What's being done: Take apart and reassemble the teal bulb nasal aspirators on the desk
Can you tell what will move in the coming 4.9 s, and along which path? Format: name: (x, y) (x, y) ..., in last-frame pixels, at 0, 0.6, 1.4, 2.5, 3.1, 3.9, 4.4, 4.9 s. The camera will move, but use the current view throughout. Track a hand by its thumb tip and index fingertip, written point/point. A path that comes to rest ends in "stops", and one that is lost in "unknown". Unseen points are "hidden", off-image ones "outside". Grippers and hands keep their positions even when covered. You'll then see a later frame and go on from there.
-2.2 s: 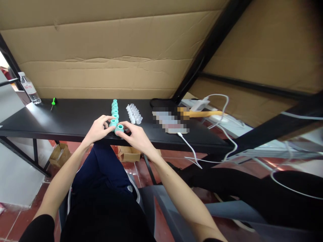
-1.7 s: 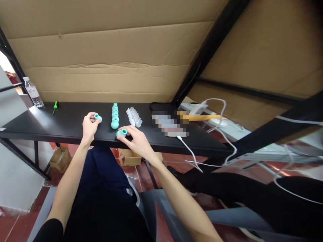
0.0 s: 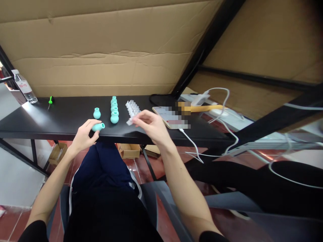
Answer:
teal aspirator bulb: (97, 127) (105, 130) (105, 129) (104, 130) (104, 131) (104, 137) (96, 130) (97, 129)
clear plastic aspirator chamber: (131, 121) (113, 127) (112, 126) (109, 129) (108, 129) (111, 133) (103, 126) (105, 127)
left hand: (97, 131)/(102, 124) (105, 133)/(109, 125) (108, 130)/(109, 124) (106, 130)/(108, 126) (107, 130)/(108, 127) (113, 139)/(110, 135) (102, 129)/(102, 126) (103, 130)/(102, 127)
right hand: (130, 118)/(133, 121) (115, 127)/(115, 127) (111, 123)/(112, 128) (106, 131)/(110, 133) (108, 130)/(108, 135) (111, 136)/(109, 138) (130, 115)/(128, 117) (134, 119)/(133, 122)

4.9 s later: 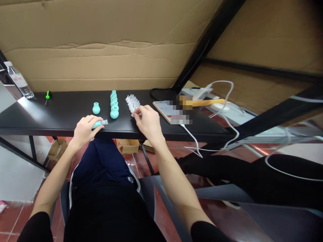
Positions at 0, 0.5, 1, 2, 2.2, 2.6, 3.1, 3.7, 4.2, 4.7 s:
teal aspirator bulb: (96, 124) (97, 124) (97, 124) (94, 126) (94, 127) (96, 130) (95, 134) (97, 140) (94, 137) (93, 133)
clear plastic aspirator chamber: (104, 122) (104, 122) (103, 123) (101, 125) (101, 125) (104, 126) (105, 130) (107, 135) (104, 135) (103, 130)
white aspirator nozzle tip: (134, 114) (109, 122) (108, 122) (105, 125) (106, 125) (109, 124) (110, 127) (110, 130) (109, 134) (109, 129)
left hand: (102, 125)/(101, 122) (104, 126)/(102, 121) (103, 126)/(101, 122) (101, 128)/(100, 125) (101, 128)/(101, 125) (106, 128)/(106, 126) (112, 131)/(108, 136) (113, 130)/(108, 140) (108, 136)/(104, 143) (106, 132)/(105, 136)
right hand: (134, 114)/(133, 116) (110, 121)/(111, 122) (110, 122)/(109, 124) (106, 125)/(107, 127) (106, 125)/(108, 126) (109, 122)/(112, 124) (111, 125)/(111, 126) (110, 127)/(112, 130) (107, 134)/(108, 138) (109, 131)/(101, 125)

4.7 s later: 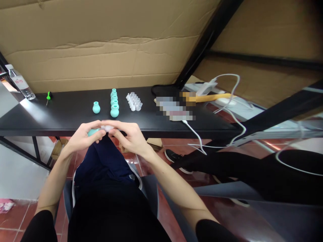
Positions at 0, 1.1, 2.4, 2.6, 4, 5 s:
teal aspirator bulb: (93, 132) (67, 115) stops
teal aspirator bulb: (115, 112) (117, 113) (95, 119) (95, 120) (97, 127) (95, 129)
clear plastic aspirator chamber: (103, 129) (63, 109) stops
white aspirator nozzle tip: (108, 128) (60, 103) stops
clear plastic aspirator chamber: (139, 108) (139, 108) (139, 107) (140, 109) (109, 127) (106, 128)
left hand: (106, 132)/(105, 135) (69, 115)/(63, 110) (97, 123)/(96, 117) (97, 123)/(97, 117) (104, 130)/(104, 125) (101, 132)/(103, 126)
right hand: (108, 130)/(100, 125) (118, 118)/(117, 115) (140, 109)/(137, 107) (140, 107)/(139, 108) (110, 130)/(105, 125) (105, 130)/(102, 126)

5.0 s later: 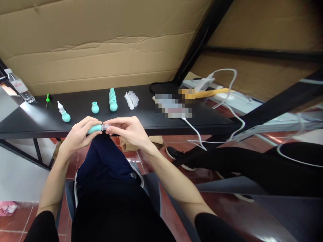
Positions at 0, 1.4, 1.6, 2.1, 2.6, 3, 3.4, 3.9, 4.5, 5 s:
teal aspirator bulb: (94, 129) (95, 129) (94, 128) (88, 121) (90, 122) (96, 126) (93, 131) (92, 131) (77, 122) (52, 117)
clear plastic aspirator chamber: (104, 128) (104, 128) (102, 128) (96, 120) (97, 120) (103, 122) (103, 126) (102, 128) (83, 113) (46, 112)
white aspirator nozzle tip: (132, 107) (132, 107) (132, 107) (131, 107) (128, 106) (108, 120) (108, 125) (106, 128) (89, 107) (41, 107)
left hand: (101, 132)/(102, 126) (102, 131)/(102, 127) (102, 130)/(100, 127) (94, 121)/(93, 120) (95, 122)/(93, 121) (103, 127)/(101, 123) (106, 130)/(103, 127) (107, 132)/(101, 131) (85, 117)/(86, 113) (54, 111)/(43, 111)
right hand: (104, 130)/(101, 126) (101, 131)/(101, 128) (101, 130)/(100, 128) (127, 110)/(126, 107) (124, 110)/(123, 111) (107, 121)/(108, 119) (110, 123)/(111, 128) (109, 129)/(108, 134) (111, 122)/(111, 108) (118, 114)/(117, 105)

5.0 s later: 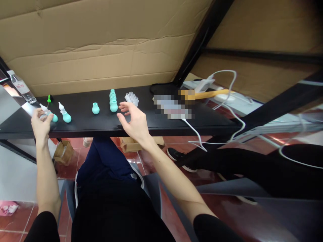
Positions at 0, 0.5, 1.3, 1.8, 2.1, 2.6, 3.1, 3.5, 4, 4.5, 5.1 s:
teal aspirator bulb: (95, 109) (95, 109) (95, 109) (95, 109) (95, 109) (95, 109) (96, 109) (96, 112) (87, 115) (101, 124) (96, 125)
teal aspirator bulb: (53, 118) (59, 118) stops
clear plastic aspirator chamber: (47, 112) (54, 112) (57, 111) stops
white aspirator nozzle tip: (43, 108) (51, 107) (54, 106) stops
clear plastic aspirator chamber: hidden hidden hidden hidden hidden hidden (136, 103) (137, 104) (138, 105) (111, 118) (104, 125)
left hand: (55, 112)/(44, 111) (59, 116)/(53, 113) (61, 117)/(57, 113) (60, 116)/(56, 110) (56, 111)/(55, 105) (95, 118)/(96, 105) (98, 115)/(99, 105) (95, 113)/(96, 112) (86, 117)/(88, 114) (102, 125)/(104, 119) (100, 125)/(104, 120)
right hand: (118, 114)/(117, 105) (118, 114)/(117, 107) (118, 115)/(115, 109) (118, 115)/(116, 109) (126, 111)/(123, 107) (128, 113)/(129, 101) (129, 112)/(131, 108) (129, 113)/(132, 110) (131, 112)/(135, 108) (113, 119)/(115, 117) (106, 124)/(101, 125)

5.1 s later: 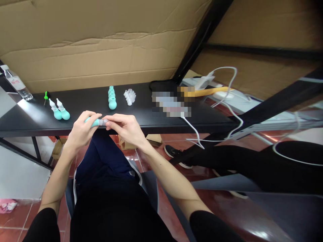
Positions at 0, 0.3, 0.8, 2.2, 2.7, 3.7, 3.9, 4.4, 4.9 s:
teal aspirator bulb: (94, 122) (94, 123) (93, 123) (98, 124) (96, 125) (96, 125) (97, 126) (99, 126) (98, 130)
clear plastic aspirator chamber: (102, 122) (102, 123) (99, 125) (106, 122) (104, 122) (103, 122) (104, 124) (104, 124) (104, 129)
white aspirator nozzle tip: (130, 103) (130, 103) (130, 103) hidden (129, 102) (109, 120) (110, 121) (110, 122) (109, 128)
left hand: (98, 122)/(103, 118) (100, 123)/(102, 121) (97, 124)/(101, 121) (103, 125)/(103, 126) (100, 126)/(99, 126) (101, 126)/(100, 125) (102, 126)/(101, 125) (104, 126)/(101, 123) (104, 130)/(102, 127)
right hand: (104, 122)/(99, 122) (105, 124)/(98, 123) (108, 125)/(95, 122) (120, 109)/(117, 108) (124, 110)/(125, 100) (106, 120)/(109, 119) (104, 121)/(111, 122) (103, 124)/(109, 123) (103, 130)/(110, 131)

